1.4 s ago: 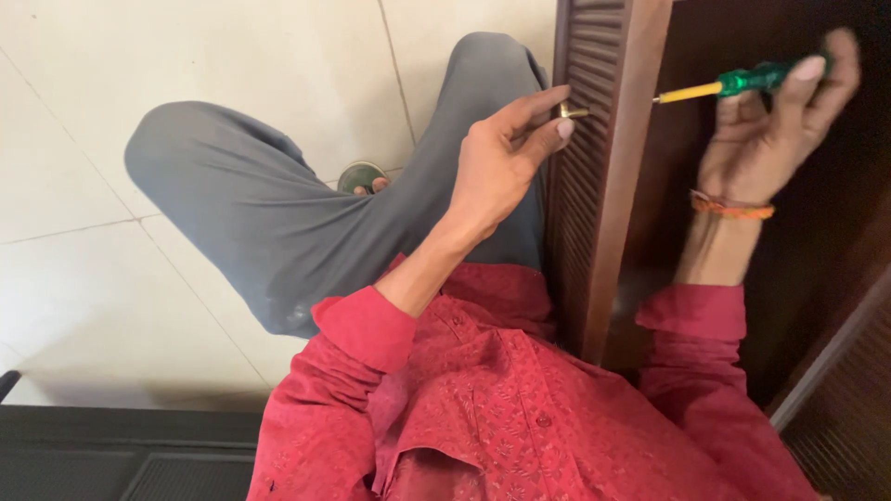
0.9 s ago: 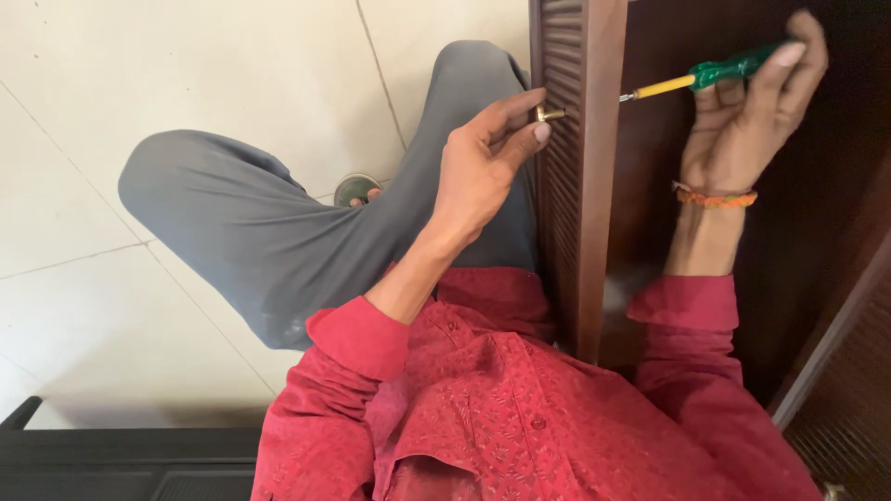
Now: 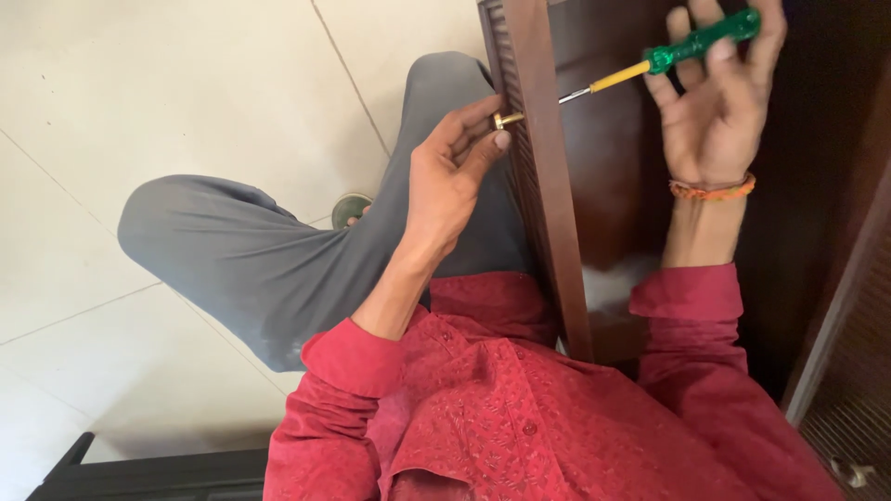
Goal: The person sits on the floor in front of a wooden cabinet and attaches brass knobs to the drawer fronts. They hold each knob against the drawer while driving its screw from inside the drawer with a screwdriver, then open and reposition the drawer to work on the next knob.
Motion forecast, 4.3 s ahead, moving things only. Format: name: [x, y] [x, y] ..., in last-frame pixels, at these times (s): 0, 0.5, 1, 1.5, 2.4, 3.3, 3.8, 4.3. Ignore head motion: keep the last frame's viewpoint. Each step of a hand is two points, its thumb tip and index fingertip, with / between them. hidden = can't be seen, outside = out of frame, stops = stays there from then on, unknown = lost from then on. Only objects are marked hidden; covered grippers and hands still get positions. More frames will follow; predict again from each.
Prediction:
green and yellow screwdriver: [661, 60] [658, 62] [653, 64] [661, 62] [671, 85] [681, 104] stops
brass knob: [504, 121] [500, 120] [501, 122] [503, 121] [514, 123] [528, 135] [537, 136] [530, 136]
left hand: [502, 138]/[498, 99] [499, 137]/[495, 99] [501, 138]/[495, 100] [503, 137]/[497, 101] [510, 135]/[506, 102] [530, 135]/[528, 117] stops
right hand: [725, 43]/[749, 12] [696, 44]/[743, 0] [720, 27]/outside [684, 46]/outside [740, 63]/[751, 40] [765, 72]/[735, 88] [771, 71]/[742, 88] [770, 74]/[743, 91]

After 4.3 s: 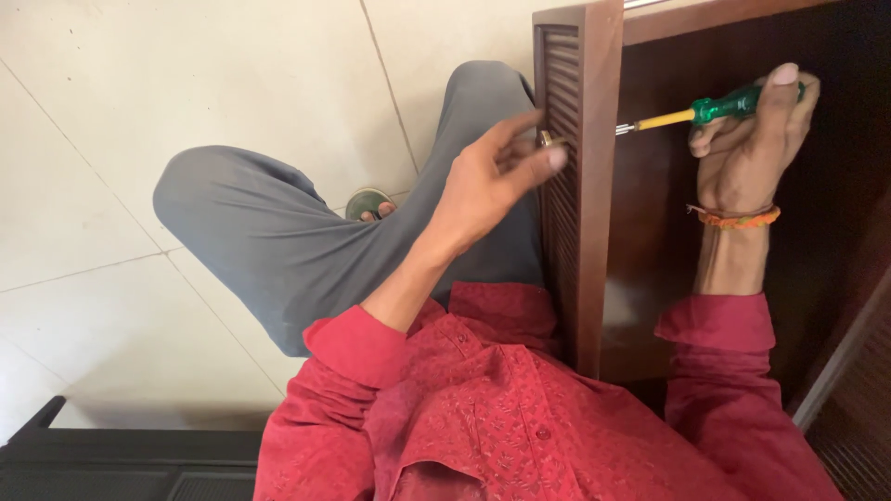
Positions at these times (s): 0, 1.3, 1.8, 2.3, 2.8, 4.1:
green and yellow screwdriver: [704, 111] [670, 90] [664, 84] [658, 84] [660, 87] [680, 94]
brass knob: [548, 139] [515, 130] [504, 128] [504, 119] [506, 126] [529, 134]
left hand: [550, 142]/[547, 126] [526, 140]/[532, 157] [507, 144]/[509, 123] [512, 126]/[522, 135] [510, 141]/[515, 130] [535, 134]/[532, 138]
right hand: [794, 84]/[763, 99] [656, 109]/[690, 55] [639, 116]/[675, 60] [643, 102]/[664, 71] [622, 106]/[659, 57] [640, 108]/[673, 64]

